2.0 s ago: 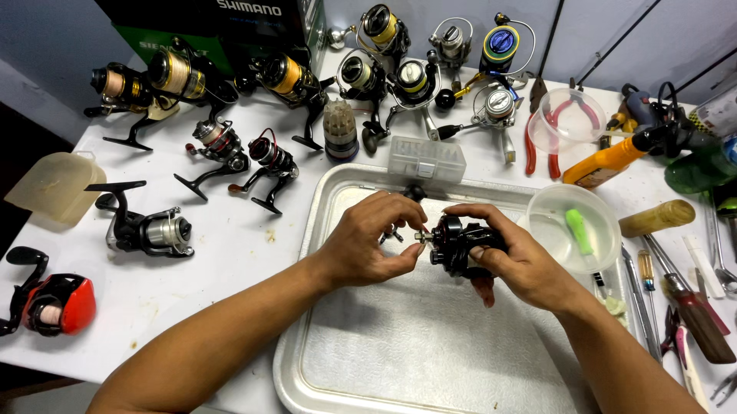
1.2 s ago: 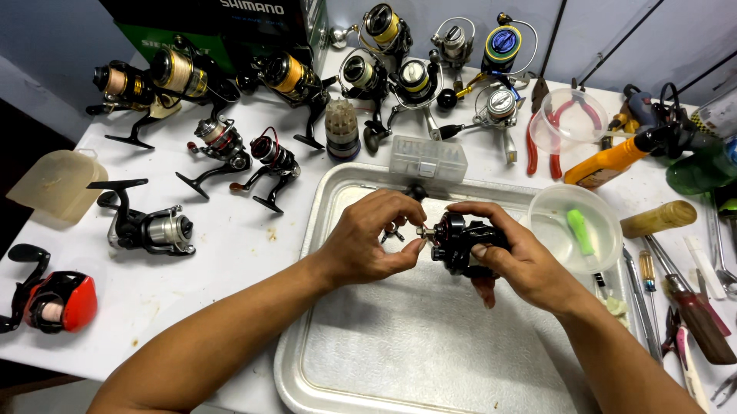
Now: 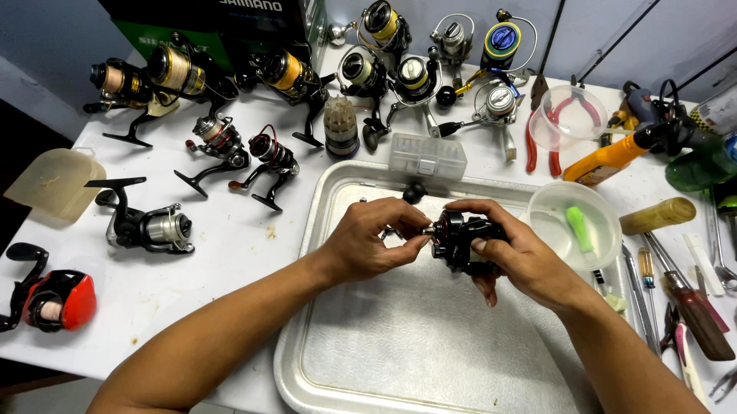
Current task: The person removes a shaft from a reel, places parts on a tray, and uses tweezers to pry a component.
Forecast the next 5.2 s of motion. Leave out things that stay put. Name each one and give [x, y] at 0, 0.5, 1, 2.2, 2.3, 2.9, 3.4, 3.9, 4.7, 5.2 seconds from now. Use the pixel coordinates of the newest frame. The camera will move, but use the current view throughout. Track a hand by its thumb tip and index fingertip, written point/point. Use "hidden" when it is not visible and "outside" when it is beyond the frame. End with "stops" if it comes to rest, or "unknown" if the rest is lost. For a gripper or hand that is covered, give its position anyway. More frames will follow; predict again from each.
black baitcasting reel body: [466, 241] [466, 239] [467, 240] [467, 233] [467, 231] [442, 246] [415, 237] [417, 254] [403, 263] [396, 269]
small silver bearing: [428, 230] [428, 229] [428, 231] [426, 216] [432, 210] [422, 222] [432, 227] hidden hidden hidden
left hand: [425, 238]/[429, 226] [425, 236]/[427, 226] [425, 239]/[424, 229] [427, 237]/[426, 207] [435, 266]/[433, 177] [433, 280]/[435, 197] [431, 276]/[430, 212] [442, 285]/[446, 237] [435, 278]/[432, 263] [424, 303]/[421, 282]
right hand: [476, 244]/[448, 202] [477, 243]/[448, 198] [476, 242]/[446, 201] [479, 241]/[450, 198] [481, 235]/[450, 194] [469, 238]/[439, 226] [453, 248]/[431, 252] [445, 272]/[442, 247] [430, 288]/[426, 287] [428, 298]/[417, 295]

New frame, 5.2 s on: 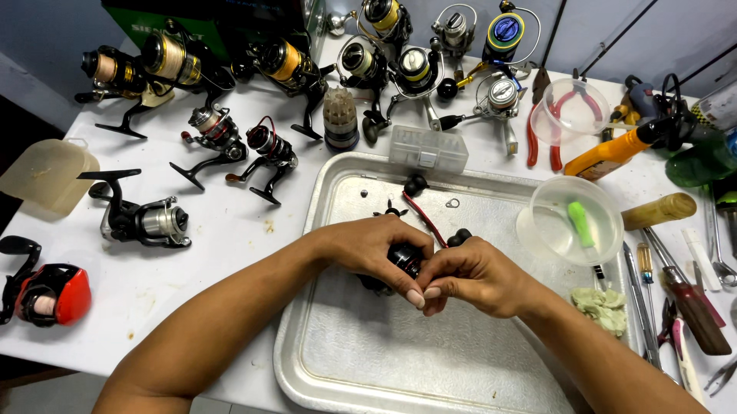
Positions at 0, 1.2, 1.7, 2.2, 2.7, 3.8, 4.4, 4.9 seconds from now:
black baitcasting reel body: [395, 265] [387, 255] [396, 270] [384, 282] [380, 286] stops
left hand: [423, 298]/[419, 277] [415, 278]/[418, 256] [423, 309]/[416, 274] [431, 299]/[422, 270] [441, 238]/[444, 216] [444, 233]/[449, 222] stops
right hand: [427, 293]/[415, 290] [460, 281]/[457, 274] [457, 224]/[445, 221] [463, 237]/[447, 214] [463, 236]/[450, 215] [458, 235]/[454, 229] stops

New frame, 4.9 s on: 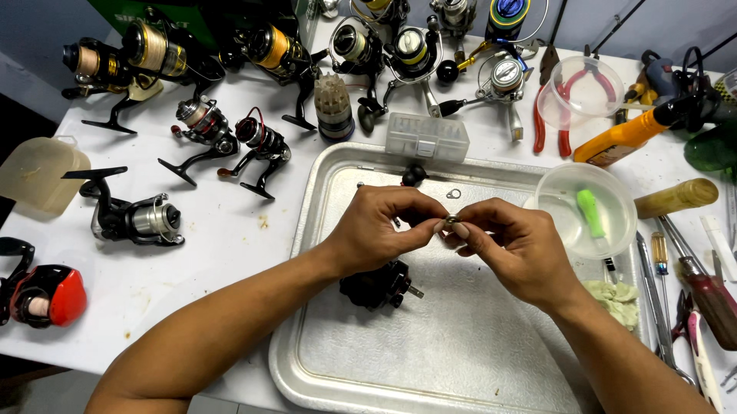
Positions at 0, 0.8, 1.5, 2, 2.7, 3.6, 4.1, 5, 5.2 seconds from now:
small silver bearing: [451, 220] [450, 229] [449, 225] [445, 227] [436, 219] [439, 222] [429, 203] hidden hidden
left hand: [443, 223]/[450, 210] [443, 227]/[451, 225] [447, 235]/[450, 213] [449, 237]/[451, 188] [445, 224]/[456, 195] [444, 225]/[463, 202] [437, 213]/[443, 187] [351, 225]/[349, 214] [368, 234]/[361, 219]
right hand: [457, 227]/[451, 224] [456, 225]/[453, 223] [456, 223]/[452, 222] [459, 227]/[454, 217] [454, 226]/[444, 218] [456, 228]/[452, 220] [468, 211]/[470, 203] [475, 209]/[474, 205] [475, 213]/[472, 210]

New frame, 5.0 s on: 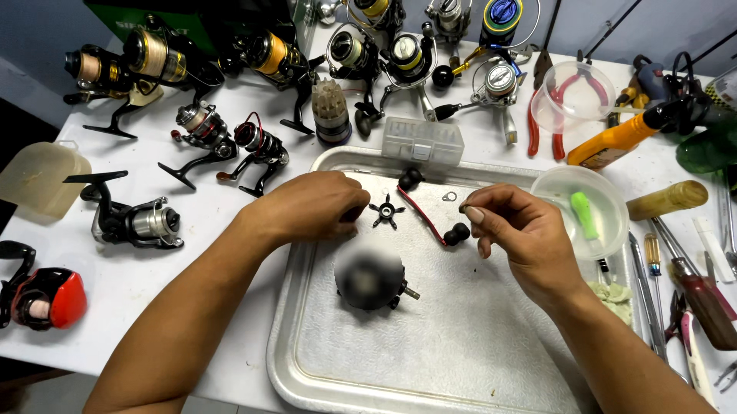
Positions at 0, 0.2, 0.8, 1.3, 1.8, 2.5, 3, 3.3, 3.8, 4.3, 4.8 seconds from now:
thin metal washer: [463, 208] [463, 213] [452, 226] [454, 240] [452, 234] [445, 230] [447, 230] [450, 224] [448, 226] [452, 220] [431, 223]
thin metal washer: hidden hidden hidden hidden hidden hidden hidden [441, 221] [440, 224] [434, 209] [362, 201]
left hand: [349, 227]/[347, 217] [367, 236]/[359, 221] [446, 232]/[451, 223] [443, 233]/[452, 239] [438, 227]/[446, 232] [437, 228]/[442, 232] [436, 230]/[440, 232] [433, 226]/[438, 225] [433, 227]/[441, 227] [425, 215]/[434, 213] [359, 193]/[359, 195]
right hand: [471, 211]/[470, 207] [471, 215]/[468, 212] [456, 229]/[459, 220] [460, 239]/[460, 239] [459, 231]/[456, 233] [453, 229]/[451, 228] [456, 226]/[454, 226] [460, 225]/[458, 224] [457, 226]/[453, 225] [460, 222]/[459, 219] [441, 226]/[437, 226]

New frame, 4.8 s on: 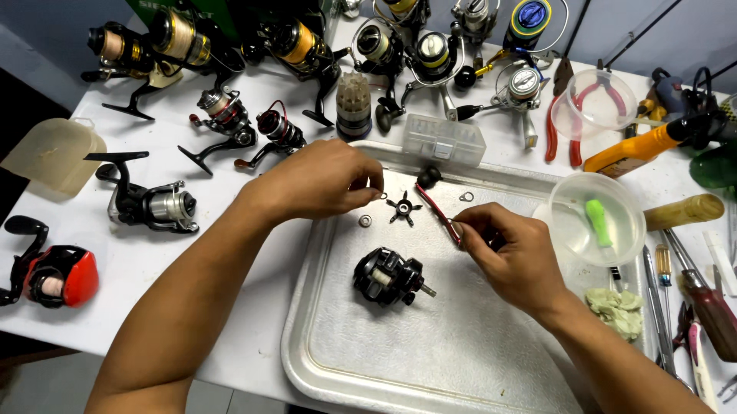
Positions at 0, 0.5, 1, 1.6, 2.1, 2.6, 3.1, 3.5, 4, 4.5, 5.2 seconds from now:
thin metal washer: [451, 221] [382, 210] [362, 213] [359, 209] [359, 209] hidden hidden hidden hidden hidden hidden
thin metal washer: [382, 195] [365, 207] hidden hidden hidden hidden hidden hidden hidden hidden hidden
black star drag wheel: [403, 208] [403, 208] [403, 208] [403, 208] [403, 208] [404, 212] [412, 207] [438, 210] [442, 214] stops
left hand: [381, 187]/[380, 189] [360, 201]/[360, 204] [351, 202]/[353, 209] [354, 199]/[353, 202] [356, 219]/[354, 199] [403, 205]/[395, 199] [406, 221]/[413, 195] [448, 222]/[461, 198] [453, 225]/[467, 205] [455, 224]/[466, 203] [451, 228]/[461, 203]
right hand: [461, 224]/[457, 224] [392, 207]/[392, 204] [369, 213]/[371, 214] [381, 197]/[379, 195] [445, 230]/[439, 222] [462, 259]/[463, 259] [432, 225]/[435, 212] [451, 216]/[453, 202] [459, 220]/[460, 202] [462, 225]/[458, 202] [475, 217]/[466, 209]

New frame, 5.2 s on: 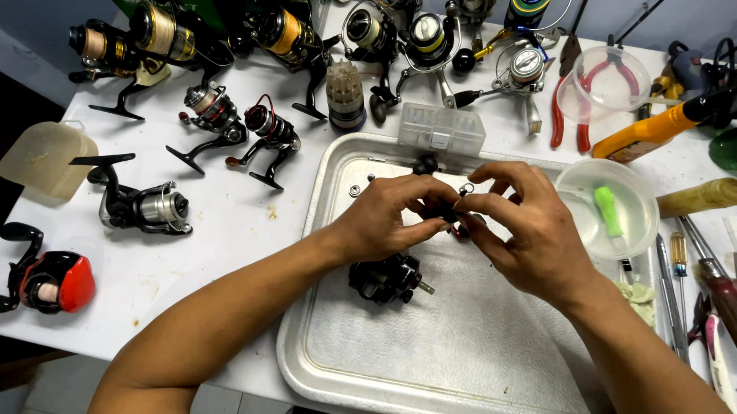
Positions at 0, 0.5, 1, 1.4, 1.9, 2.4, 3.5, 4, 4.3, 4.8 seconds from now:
black star drag wheel: [441, 210] [443, 214] [446, 210] [410, 138] [388, 123] [406, 142] [439, 198] [443, 198] [448, 205] [448, 213]
small metal ring washer: hidden hidden [483, 212] [455, 207] hidden hidden hidden hidden hidden hidden
left hand: [447, 222]/[457, 196] [444, 232]/[458, 208] [446, 224]/[455, 198] [415, 162]/[412, 129] [388, 136]/[387, 108] [405, 155]/[408, 122] [443, 214]/[451, 181] [441, 210]/[451, 180] [437, 208]/[449, 177] [441, 219]/[447, 191]
right hand: [472, 210]/[462, 202] [460, 220]/[461, 212] [491, 204]/[483, 212] [463, 200]/[470, 205] [398, 202]/[401, 198] [436, 186]/[437, 181] [462, 215]/[449, 200] [468, 214]/[465, 193] [464, 214]/[461, 202] [469, 209]/[461, 209]

